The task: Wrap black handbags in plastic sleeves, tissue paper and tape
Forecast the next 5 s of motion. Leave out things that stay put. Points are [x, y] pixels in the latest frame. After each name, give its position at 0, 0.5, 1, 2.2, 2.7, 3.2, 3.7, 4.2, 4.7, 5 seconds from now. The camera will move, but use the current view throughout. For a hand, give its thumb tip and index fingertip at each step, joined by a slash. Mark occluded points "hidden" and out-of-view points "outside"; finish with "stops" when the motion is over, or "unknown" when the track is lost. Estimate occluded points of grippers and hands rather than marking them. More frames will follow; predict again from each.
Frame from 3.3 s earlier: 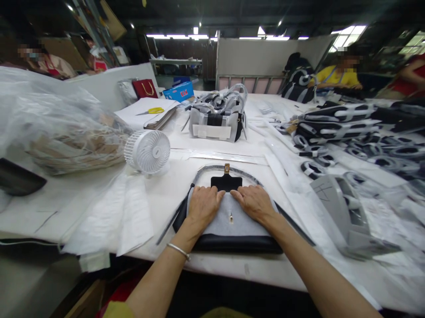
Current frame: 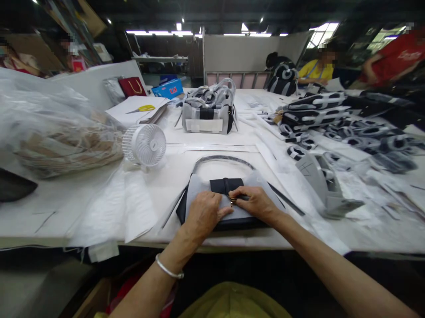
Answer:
black handbag with tissue cover: [227, 203] [227, 203] [227, 204] [224, 193] [224, 198] [224, 203] [231, 203] [228, 199] [229, 205] [229, 195]
left hand: [231, 210]/[222, 202] [225, 221]/[231, 213] [224, 223]/[226, 216] unknown
right hand: [235, 199]/[229, 198] [232, 203]/[227, 202] [231, 209]/[226, 211] [232, 202]/[225, 202] unknown

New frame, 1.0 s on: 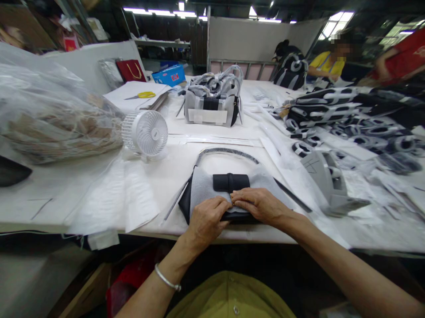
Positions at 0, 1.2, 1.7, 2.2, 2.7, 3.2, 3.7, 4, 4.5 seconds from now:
black handbag with tissue cover: [231, 198] [228, 187] [228, 192] [228, 197] [236, 197] [233, 193] [234, 199] [234, 189] [234, 193]
right hand: [236, 203]/[230, 205] [236, 196]/[228, 196] unknown

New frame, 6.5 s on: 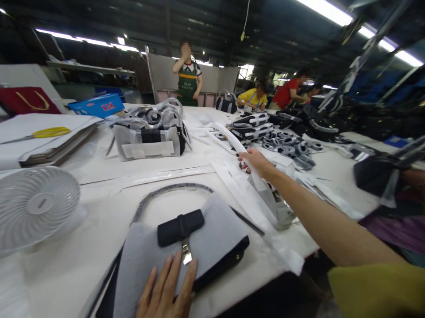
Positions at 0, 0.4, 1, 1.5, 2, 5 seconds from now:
black handbag with tissue cover: hidden [183, 260] [186, 266] [185, 257] [185, 261] [173, 247]
white foam roll: [247, 163] [292, 256] [197, 306] [200, 292] hidden hidden
right hand: [239, 154]/[241, 156] [291, 238]/[283, 239] outside [189, 293]/[183, 309] [203, 317]/outside [193, 261]/[184, 252]

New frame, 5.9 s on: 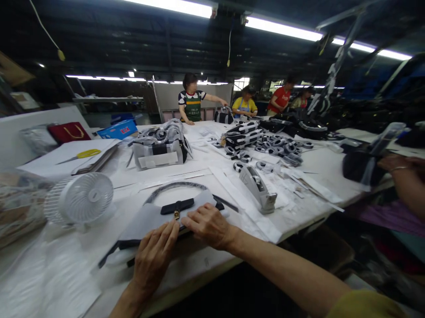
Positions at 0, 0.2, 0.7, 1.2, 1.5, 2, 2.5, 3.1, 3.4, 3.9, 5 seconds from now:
black handbag with tissue cover: [174, 221] [171, 223] [164, 213] [159, 212] [160, 211] [162, 207] [173, 202] [174, 194] [172, 194] stops
white foam roll: hidden hidden [175, 212] [169, 210] [170, 211] [170, 208] [180, 201] [180, 193] [179, 193] [178, 195] [174, 193]
translucent plastic strip: hidden hidden [238, 202] [239, 206] [238, 202] [220, 194] [198, 254] [191, 253] [191, 242] [196, 240] [198, 210]
left hand: [169, 237]/[181, 223] [165, 235]/[177, 222] [151, 230]/[155, 213] [145, 231]/[145, 214] [146, 231]/[147, 215] [146, 227]/[149, 212] [157, 222]/[163, 203] [160, 214]/[159, 200] [161, 214]/[158, 201] [160, 217]/[158, 203] [157, 215]/[152, 202]
right hand: [189, 228]/[183, 222] [203, 232]/[193, 219] [238, 206]/[237, 206] [241, 202]/[239, 202] [239, 200]/[239, 204] [222, 198]/[221, 200] [202, 234]/[202, 221] [195, 213]/[193, 199] [206, 203]/[204, 197] [207, 279]/[195, 276] [223, 244]/[229, 252]

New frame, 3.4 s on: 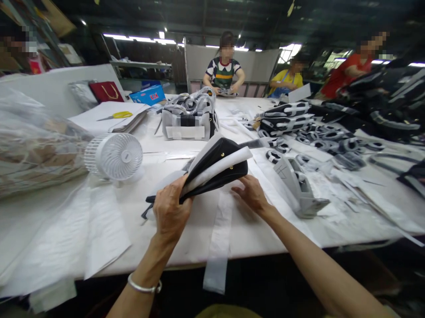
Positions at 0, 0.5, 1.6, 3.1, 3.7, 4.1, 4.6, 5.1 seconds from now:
white foam roll: [210, 172] [209, 175] [204, 171] [198, 171] [199, 170] [198, 171] [198, 169] [200, 168]
translucent plastic strip: [220, 230] [223, 227] [239, 201] [252, 195] [255, 203] [244, 212] [216, 209] [207, 214]
left hand: [188, 190]/[187, 177] [187, 193]/[187, 178] [184, 190]/[182, 176] [182, 190]/[176, 175] stops
right hand: [233, 189]/[231, 181] [230, 267]/[218, 260] [281, 261]/[282, 268] [252, 190]/[253, 191] [252, 196]/[252, 198] [251, 198]/[252, 200] [221, 219]/[219, 213] [242, 194]/[243, 180]

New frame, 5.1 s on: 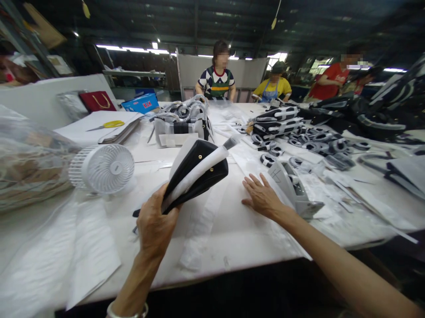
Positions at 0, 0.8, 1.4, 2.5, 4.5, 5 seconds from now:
black handbag with tissue cover: [189, 177] [189, 175] [186, 174] [202, 198] hidden hidden
white foam roll: [193, 177] [192, 174] [189, 173] [209, 201] hidden hidden
translucent plastic strip: [202, 225] [198, 217] [194, 214] [214, 235] [210, 180] [210, 180]
left hand: [175, 200]/[167, 184] [174, 199]/[166, 182] [171, 199]/[163, 182] [191, 209]/[204, 193] unknown
right hand: [238, 201]/[238, 186] [207, 194]/[210, 178] [189, 230]/[187, 225] [222, 243]/[222, 242] [235, 144]/[236, 145] [242, 143]/[245, 139]

